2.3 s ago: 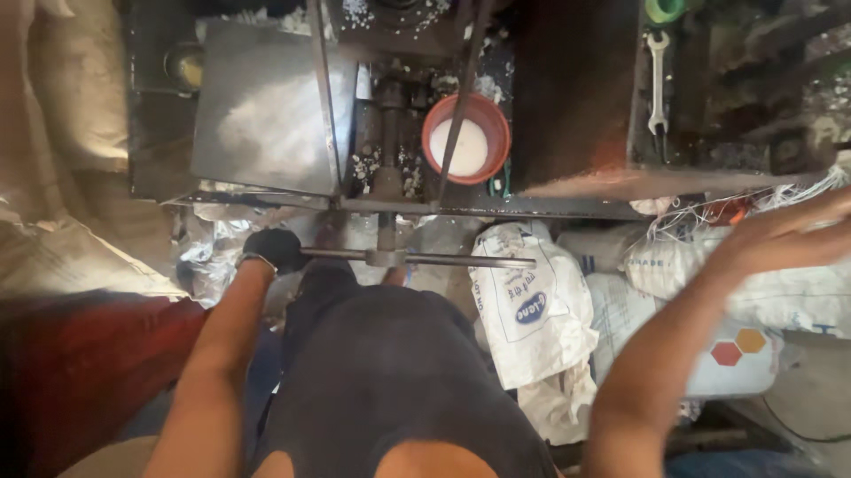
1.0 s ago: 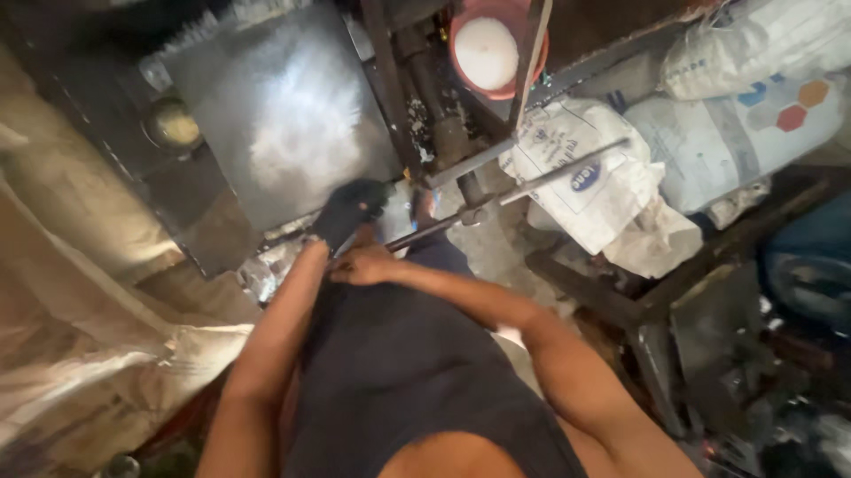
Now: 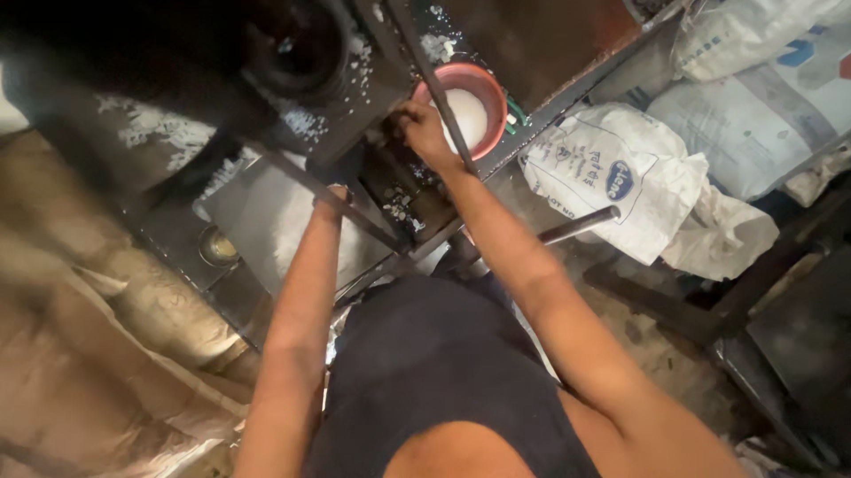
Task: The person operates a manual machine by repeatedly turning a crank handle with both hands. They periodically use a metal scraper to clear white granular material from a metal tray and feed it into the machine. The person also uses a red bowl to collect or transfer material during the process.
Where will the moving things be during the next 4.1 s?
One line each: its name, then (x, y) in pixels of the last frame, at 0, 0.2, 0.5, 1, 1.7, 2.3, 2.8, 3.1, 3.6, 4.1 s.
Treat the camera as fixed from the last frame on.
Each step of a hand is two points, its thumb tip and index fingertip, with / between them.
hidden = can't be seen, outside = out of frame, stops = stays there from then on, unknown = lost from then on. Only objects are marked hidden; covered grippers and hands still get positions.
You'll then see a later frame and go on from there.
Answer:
steel mold block with pins: hidden hidden (311, 162) (279, 251) (280, 249) (280, 249) (280, 249) (279, 254) (300, 249) (315, 242)
flat steel mold plate: hidden hidden hidden (287, 262) (301, 277) (313, 199) hidden hidden hidden hidden
left hand: (356, 149)/(346, 145) (338, 164)/(326, 160) (319, 175)/(299, 168) (280, 287)/(253, 279) (315, 320)/(289, 297) (323, 194)/(309, 177) (298, 199)/(307, 179) (302, 280)/(251, 237) (268, 240)/(285, 230) (322, 254)/(300, 228)
right hand: (400, 118)/(390, 111) (393, 118)/(388, 119) (385, 135)/(380, 126) (327, 299)/(322, 278) (300, 303)/(292, 242) (394, 210)/(395, 203) (396, 206)/(396, 197) (391, 202)/(393, 189) (387, 202)/(390, 195) (391, 206)/(394, 199)

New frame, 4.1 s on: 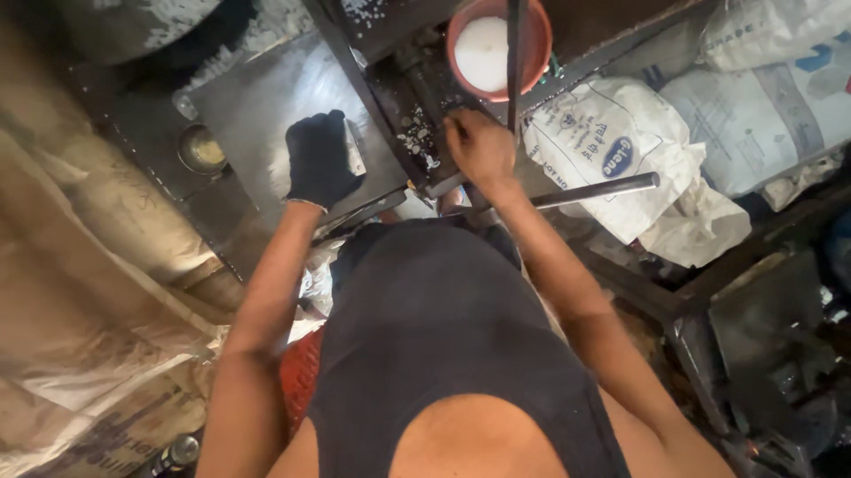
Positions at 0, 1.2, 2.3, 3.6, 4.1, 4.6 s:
steel mold block with pins: (347, 149) (283, 157) (272, 175) (276, 171) stops
flat steel mold plate: hidden hidden hidden hidden (322, 182) (300, 172)
left hand: (359, 160)/(344, 125) (257, 141)/(244, 133) (299, 187)/(245, 175) (347, 99)/(338, 84) (310, 219)/(293, 206) (300, 191)/(257, 167)
right hand: (449, 121)/(452, 114) (309, 162)/(309, 167) (278, 153)/(244, 146) (421, 131)/(425, 126) (332, 199)/(338, 150) (310, 177)/(316, 148)

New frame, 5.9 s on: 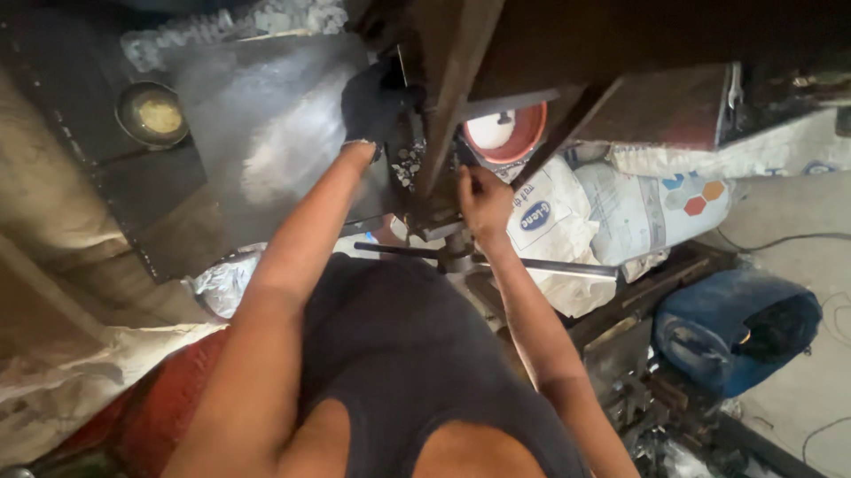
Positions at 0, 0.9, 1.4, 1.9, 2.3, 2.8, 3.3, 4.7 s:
left hand: (413, 89)/(392, 56) (360, 215)/(360, 206) (386, 275)/(393, 266) (395, 281)/(385, 274) (409, 217)/(403, 190) (429, 184)/(439, 180) (430, 199)/(435, 192) (437, 200)/(438, 193)
right hand: (463, 166)/(467, 169) (504, 232)/(509, 226) (527, 242)/(501, 236) (627, 189)/(596, 213) (602, 191)/(584, 204) outside outside unknown

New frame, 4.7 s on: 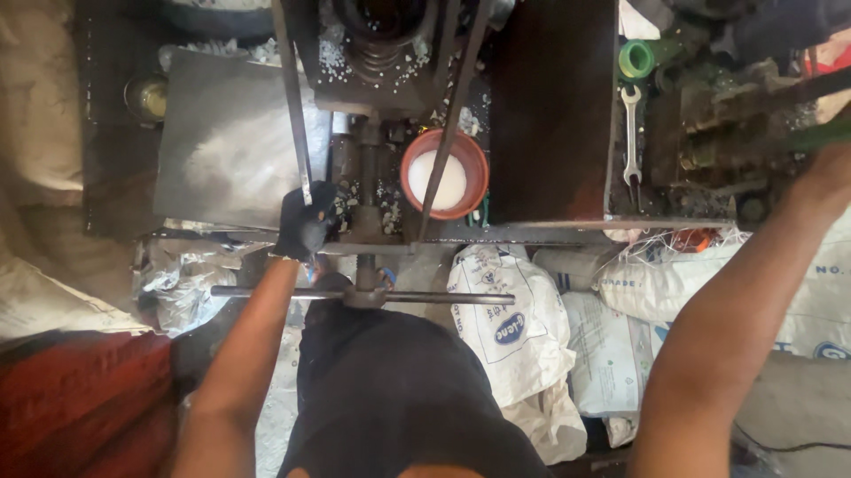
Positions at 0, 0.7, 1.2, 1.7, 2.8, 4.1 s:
machine control lever: hidden outside (820, 232) hidden hidden (805, 204)

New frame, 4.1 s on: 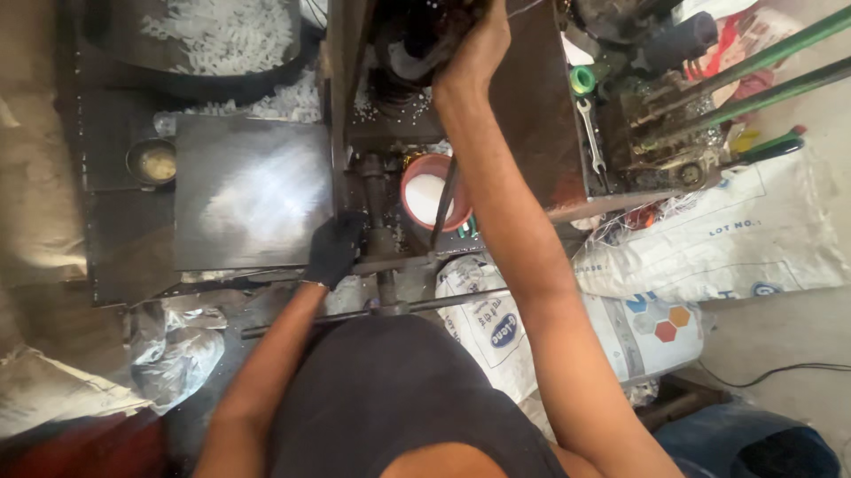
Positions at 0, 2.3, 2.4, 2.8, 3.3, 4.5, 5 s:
steel crossbar crank handle: (388, 309) (388, 309) (388, 309) (370, 300) (370, 282) (388, 290) (388, 290)
left hand: (358, 222)/(364, 218) (324, 229)/(310, 217) (318, 266)/(311, 247) (274, 319)/(271, 321) (287, 298)/(276, 300) (313, 177)/(315, 168) (350, 134)/(339, 112)

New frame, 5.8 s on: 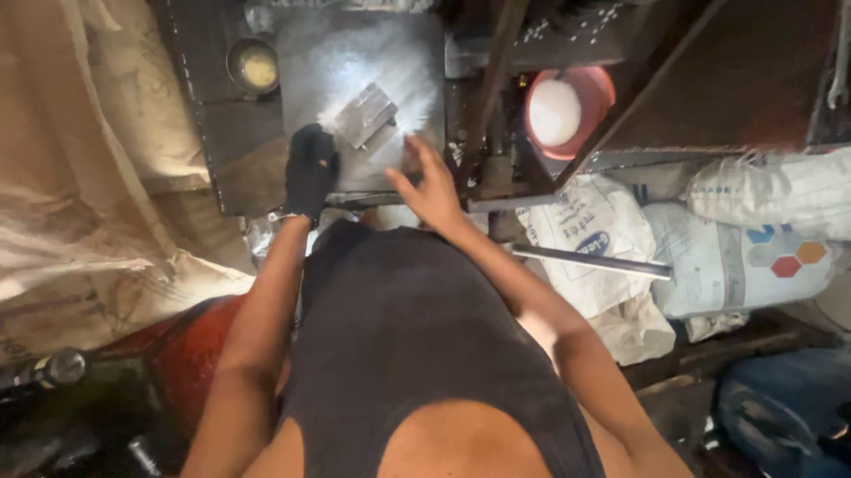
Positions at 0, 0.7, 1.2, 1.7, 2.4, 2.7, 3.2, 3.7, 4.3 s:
steel mold block with pins: (363, 113) (363, 113) (363, 113) (363, 113) (375, 122) (394, 124) (420, 123) (379, 120) (363, 114)
flat steel mold plate: (379, 135) (388, 152) (435, 90) hidden hidden hidden hidden hidden hidden
left hand: (332, 141)/(317, 126) (372, 198)/(362, 164) (443, 95)/(438, 76) (448, 65)/(441, 51) (378, 105)/(381, 91) (398, 106)/(412, 89) (429, 142)/(434, 95) (377, 156)/(375, 72) (343, 79)/(348, 79)
right hand: (389, 173)/(410, 133) (367, 177)/(409, 115) (524, 147)/(530, 143) (524, 150)/(527, 146) (528, 142)/(531, 136) (528, 145)/(533, 141) (529, 142)/(533, 139) (518, 153)/(523, 144) (369, 124)/(367, 133)

